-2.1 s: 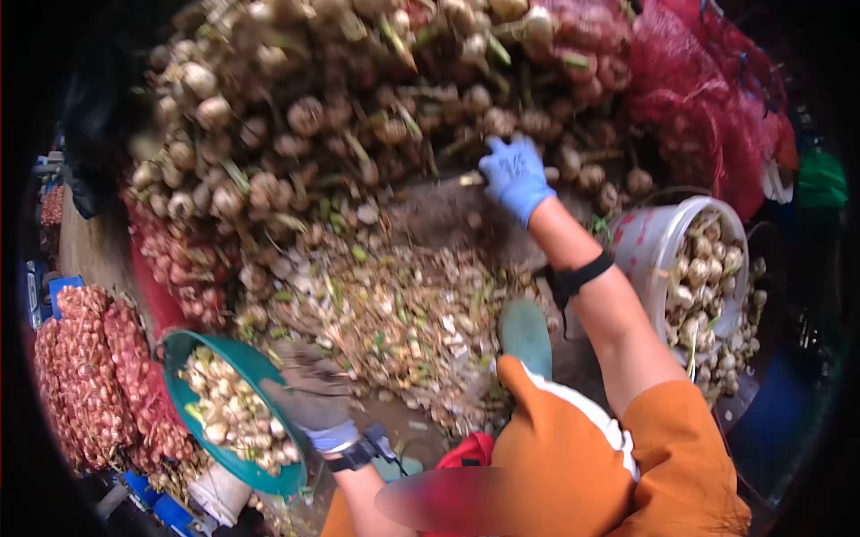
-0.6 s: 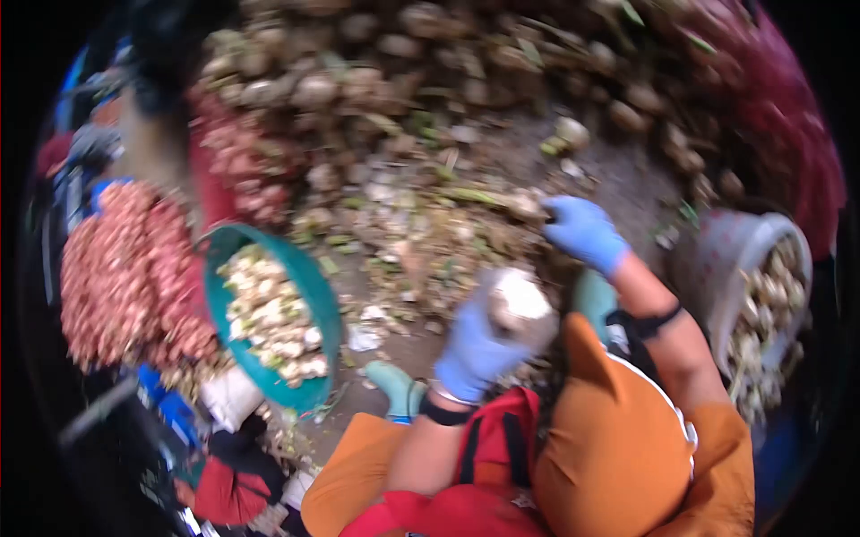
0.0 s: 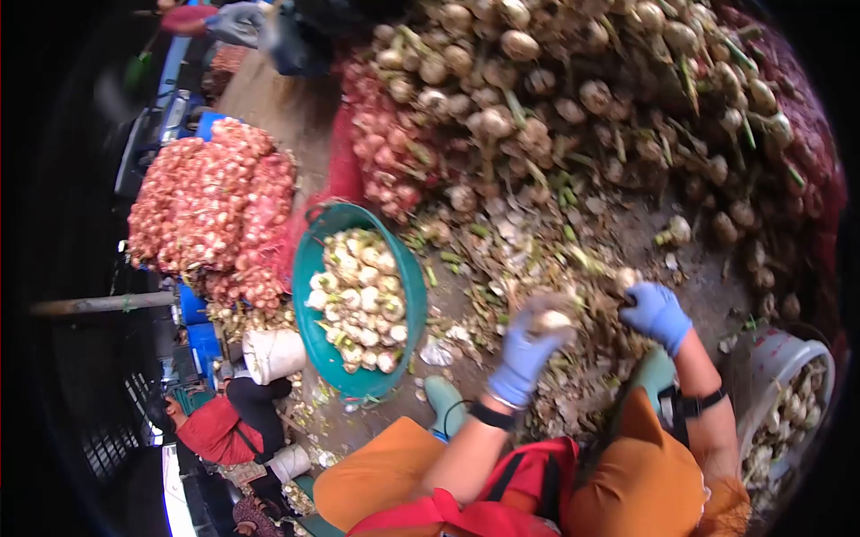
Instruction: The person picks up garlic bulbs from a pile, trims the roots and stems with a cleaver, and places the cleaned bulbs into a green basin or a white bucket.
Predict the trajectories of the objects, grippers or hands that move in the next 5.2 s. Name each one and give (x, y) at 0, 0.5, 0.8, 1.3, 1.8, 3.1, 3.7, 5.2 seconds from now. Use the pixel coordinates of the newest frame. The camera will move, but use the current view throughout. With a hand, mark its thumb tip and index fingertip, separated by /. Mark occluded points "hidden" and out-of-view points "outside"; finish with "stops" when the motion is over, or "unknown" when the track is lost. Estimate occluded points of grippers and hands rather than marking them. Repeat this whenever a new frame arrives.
cleaver: (591, 295) (616, 249) (590, 320) (619, 285) (615, 287) (575, 344) (628, 261) (623, 305)
garlic bulb: (626, 279) (596, 316) (569, 322) (593, 355) (535, 323) hidden hidden hidden
garlic bulb: (679, 230) (679, 230) (679, 230) (679, 230) (679, 230) (571, 310) (576, 319) hidden
left hand: (556, 330)/(547, 303) (587, 342)/(585, 297) (581, 338)/(568, 302) (609, 370)/(590, 324) (513, 314)/(526, 293) (598, 339)/(580, 292) (595, 337)/(578, 289) (609, 339)/(583, 290)
right hand: (623, 315)/(626, 303) (604, 304)/(602, 297) (615, 329)/(621, 318) (633, 309)/(630, 301) (647, 307)/(646, 297) (624, 338)/(628, 317) (618, 310)/(615, 305) (639, 331)/(650, 317)

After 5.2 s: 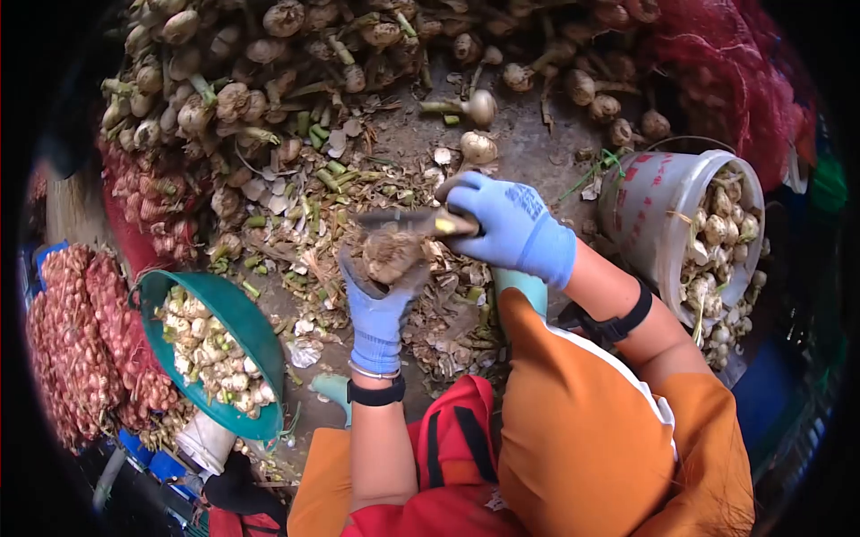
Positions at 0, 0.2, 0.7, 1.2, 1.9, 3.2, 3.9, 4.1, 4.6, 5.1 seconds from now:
cleaver: (407, 222) (395, 304) (396, 283) (410, 158) (383, 208) (397, 209) (394, 264) (381, 306) (404, 170) (477, 69)
garlic bulb: (391, 252) (392, 256) (382, 262) (407, 258) hidden hidden hidden hidden hidden hidden
garlic bulb: (478, 148) (478, 148) (478, 148) (478, 148) (427, 174) (353, 276) hidden hidden hidden hidden
garlic bulb: (480, 107) (480, 107) (480, 107) (480, 107) (480, 107) (480, 107) (390, 244) (387, 255) (409, 259) (183, 392)
left hand: (415, 268)/(359, 229) (425, 285)/(364, 239) (403, 285)/(384, 264) (426, 282)/(385, 236) (349, 259)/(384, 239) (341, 277)/(332, 248) (417, 269)/(378, 230) (422, 276)/(371, 240) (423, 280)/(380, 235) (228, 318)/(240, 286)
right hand: (444, 240)/(453, 216) (453, 268)/(439, 242) (446, 260)/(439, 239) (417, 232)/(422, 224) (428, 239)/(427, 226) (443, 211)/(442, 200) (439, 245)/(437, 223) (435, 267)/(422, 245) (417, 236)/(424, 234) (513, 91)/(510, 78)

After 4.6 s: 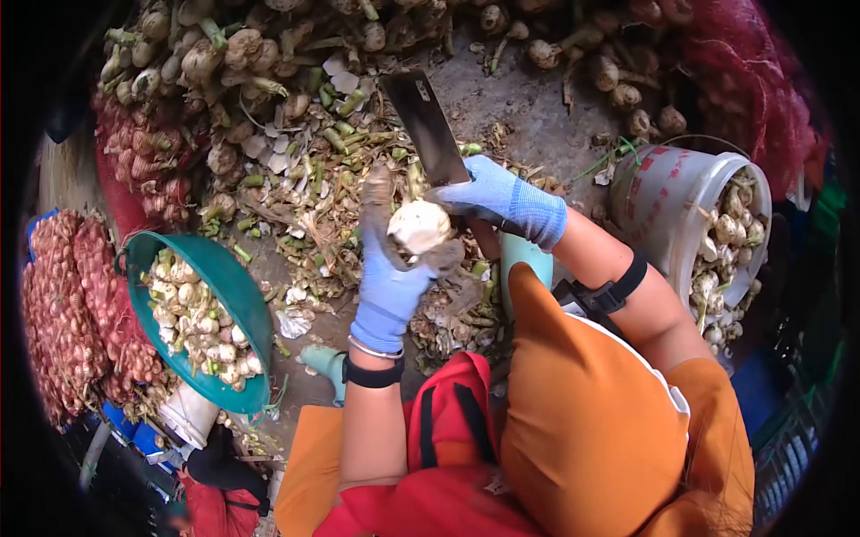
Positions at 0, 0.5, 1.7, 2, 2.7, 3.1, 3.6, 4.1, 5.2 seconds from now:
cleaver: (426, 130) (504, 41) (417, 124) (474, 87) (490, 15) (485, 15) (433, 65) hidden (588, 33)
garlic bulb: (418, 227) (165, 365) hidden hidden hidden hidden hidden hidden hidden
garlic bulb: (544, 54) (545, 49) (411, 225) (299, 236) hidden hidden hidden hidden hidden
left hand: (437, 248)/(393, 197) (219, 280)/(235, 243) (420, 250)/(377, 196) (316, 249)/(290, 219) (260, 234)/(288, 203) (297, 216)/(322, 191) (328, 202)/(354, 185) (332, 225)/(357, 207) (435, 116)/(408, 91)
right hand: (434, 200)/(440, 200) (539, 67)/(536, 54) (426, 197)/(425, 191) (501, 129)/(498, 121) (513, 43)/(519, 27) (506, 48)/(518, 30) (485, 72)/(483, 58) (747, 186)/(745, 144) (597, 57)/(609, 55)

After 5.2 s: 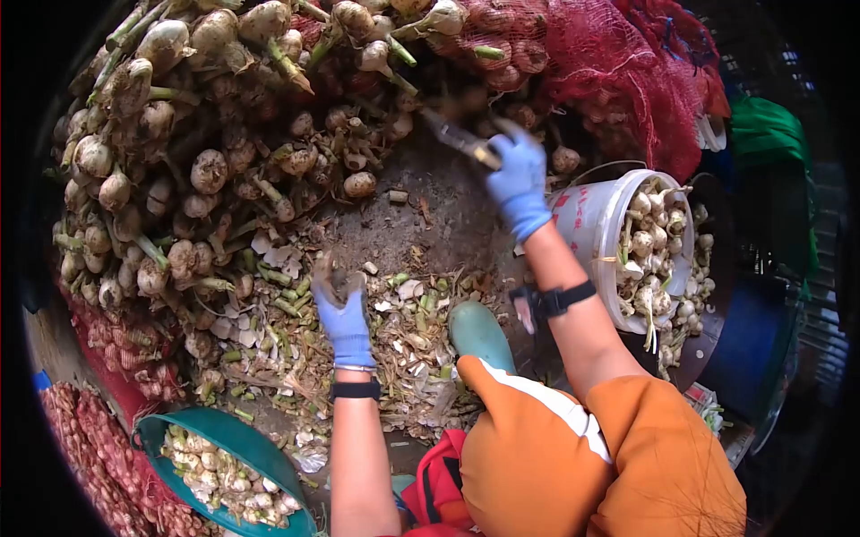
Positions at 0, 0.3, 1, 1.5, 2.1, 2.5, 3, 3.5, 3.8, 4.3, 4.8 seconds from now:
cleaver: (457, 137) (456, 148) (398, 174) (396, 197) (397, 197) (517, 130) (471, 186) (526, 144) (491, 167) (443, 292) (726, 290)
long-stemmed garlic bulb: hidden (435, 201) (409, 212) (411, 233) (354, 276) (412, 264) stops
garlic bulb: hidden (464, 214) (424, 234) (425, 253) (440, 249) (449, 246) stops
small garlic bulbs: (359, 185) (362, 182) (349, 224) (341, 257) (365, 356) (342, 330) (347, 329) (345, 328) (355, 316) (335, 386) (718, 415)
left hand: (358, 273)/(329, 255) (374, 212)/(358, 178) (371, 199)/(369, 169) (353, 262)/(328, 242) (333, 344)/(359, 333) (321, 321)/(325, 312) (320, 324)/(320, 314) (310, 321)/(319, 313) (326, 313)/(326, 304) (301, 388)/(318, 377) (759, 453)/(748, 392)
right hand: (472, 158)/(481, 149) (451, 173)/(452, 171) (417, 215)/(421, 210) (407, 239)/(413, 225) (368, 279)/(363, 263) (506, 146)/(519, 134) (517, 178)/(518, 160) (527, 165)/(536, 158) (504, 189)/(511, 183) (464, 328)/(459, 307) (699, 330)/(692, 309)

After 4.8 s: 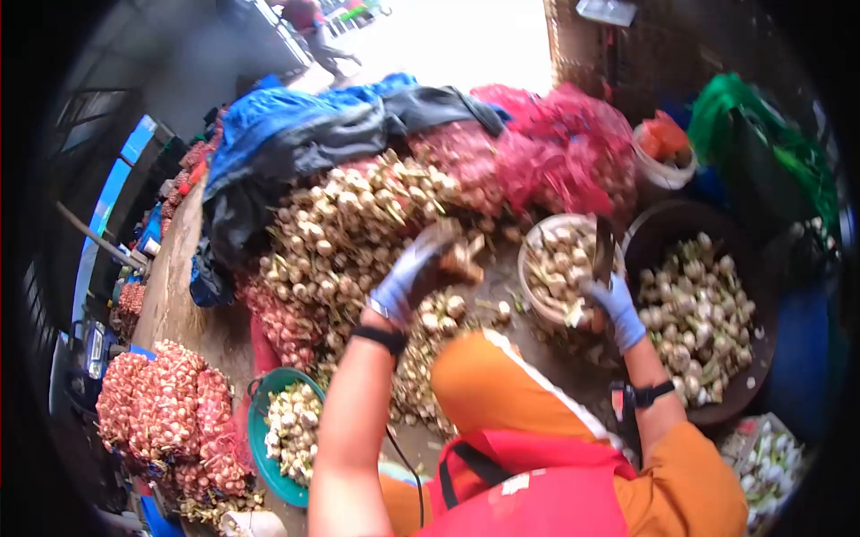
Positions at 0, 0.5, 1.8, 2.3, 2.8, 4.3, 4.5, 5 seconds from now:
cleaver: (603, 252) (632, 270) (325, 311) (411, 350) (381, 346) (415, 322) (397, 320) (371, 383)
long-stemmed garlic bulb: (455, 310) (455, 310) (455, 310) (455, 310) (455, 310) (435, 321) (424, 340) (384, 375)
garlic bulb: hidden hidden hidden hidden (366, 363) (299, 398) (289, 398) hidden
left hand: (447, 245)/(458, 239) (418, 322)/(410, 287) (337, 387)/(325, 381) (330, 362)/(335, 368) (365, 374)/(358, 370) (307, 382)/(314, 369) (350, 366)/(353, 353) (390, 373)/(368, 357)
right hand: (583, 285)/(582, 278) (613, 305)/(614, 298) (333, 341)/(342, 344) (418, 362)/(421, 356) (384, 354)/(384, 346) (422, 328)/(424, 321) (406, 334)/(412, 329) (387, 364)/(385, 357)

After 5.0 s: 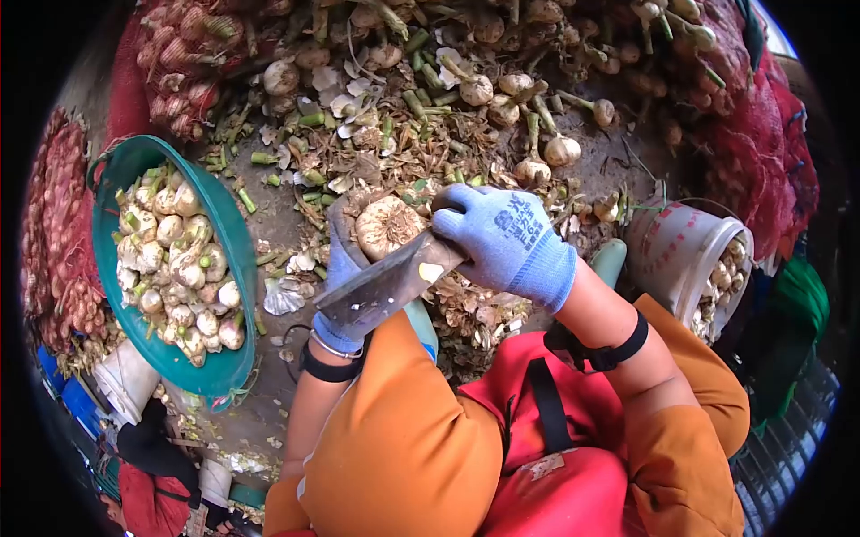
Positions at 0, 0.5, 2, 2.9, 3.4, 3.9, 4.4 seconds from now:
cleaver: (383, 286) (450, 158) (365, 261) (420, 170) (455, 166) (475, 105) (359, 235)
long-stemmed garlic bulb: (388, 226) (412, 276) hidden hidden hidden hidden hidden
garlic bulb: (476, 90) (476, 90) (377, 216) (406, 240) (279, 226) hidden hidden
garlic bulb: (503, 110) (503, 110) (503, 110) (503, 110) (456, 136) (406, 167) (357, 202)
left hand: (430, 260)/(391, 198) (429, 307)/(412, 234) (398, 233)/(373, 192) (424, 257)/(382, 199) (251, 225)/(259, 193) (324, 195)/(343, 163) (395, 240)/(352, 186)
right hand: (444, 251)/(442, 226) (462, 187)/(467, 178) (428, 237)/(429, 214) (432, 193)/(439, 186) (470, 173)/(476, 162) (481, 126)/(489, 113) (418, 214)/(414, 185)

